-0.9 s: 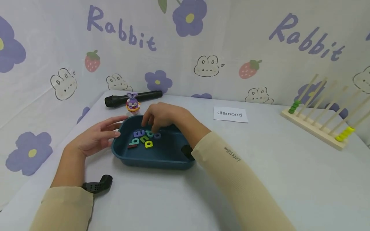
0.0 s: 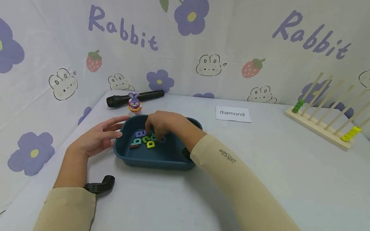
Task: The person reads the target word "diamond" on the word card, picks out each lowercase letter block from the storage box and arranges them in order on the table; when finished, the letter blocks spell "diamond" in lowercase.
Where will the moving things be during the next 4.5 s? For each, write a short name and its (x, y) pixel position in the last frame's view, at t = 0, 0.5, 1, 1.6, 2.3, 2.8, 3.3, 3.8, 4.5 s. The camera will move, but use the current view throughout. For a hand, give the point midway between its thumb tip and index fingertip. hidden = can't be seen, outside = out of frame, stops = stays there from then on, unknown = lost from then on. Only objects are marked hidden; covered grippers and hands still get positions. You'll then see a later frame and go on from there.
teal letter d block: (153, 137) (154, 139) (154, 138) (153, 134) (158, 122) (171, 116) (182, 111) (194, 111) (216, 125)
right hand: (159, 135) (160, 139) (161, 138) (160, 133) (164, 123) (176, 118) (186, 113) (196, 114) (217, 127)

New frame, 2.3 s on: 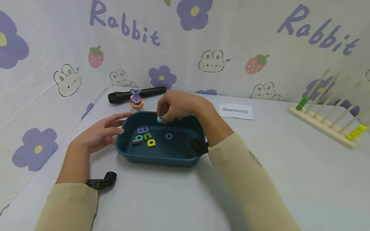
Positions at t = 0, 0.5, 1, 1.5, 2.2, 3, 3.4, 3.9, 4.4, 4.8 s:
teal letter d block: (160, 119) (173, 114) (184, 108) (196, 109) (219, 122) (222, 135) (223, 140) stops
right hand: (166, 120) (179, 115) (188, 110) (199, 111) (220, 125) (222, 134) (223, 140) (224, 140) (228, 136) (226, 128)

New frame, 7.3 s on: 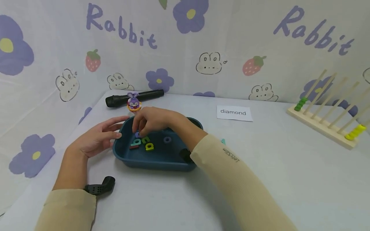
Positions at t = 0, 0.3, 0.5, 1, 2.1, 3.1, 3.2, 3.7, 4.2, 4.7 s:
dark red letter i block: (134, 148) (134, 148) (134, 148) hidden (134, 131) (150, 108) (154, 107) (175, 108) (187, 113) (201, 119)
right hand: (145, 132) (147, 138) (146, 141) (144, 146) (145, 132) (156, 112) (158, 112) (177, 112) (189, 116) (203, 121)

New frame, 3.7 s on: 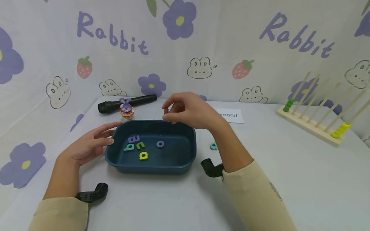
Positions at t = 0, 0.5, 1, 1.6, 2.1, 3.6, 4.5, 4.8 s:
dark red letter i block: (166, 112) (178, 116) (193, 121) (212, 132) (220, 136) (219, 145) stops
right hand: (169, 115) (181, 119) (195, 124) (212, 133) (219, 136) (220, 144) stops

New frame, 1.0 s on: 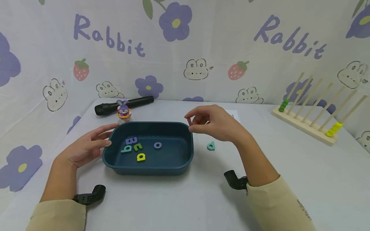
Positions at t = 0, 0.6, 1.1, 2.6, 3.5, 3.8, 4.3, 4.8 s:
dark red letter i block: (190, 122) (209, 132) (216, 136) (216, 145) stops
right hand: (191, 124) (209, 134) (215, 136) (217, 144) (216, 144) (216, 143) (212, 128) (189, 121)

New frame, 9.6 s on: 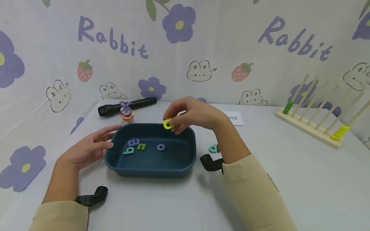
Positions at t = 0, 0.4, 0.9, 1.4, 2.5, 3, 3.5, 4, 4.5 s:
yellow letter a block: (168, 124) (182, 119) (199, 122) (217, 137) (225, 144) (225, 147) stops
right hand: (172, 121) (185, 119) (201, 123) (219, 136) (227, 144) (228, 146) (227, 146) (226, 147) (227, 143)

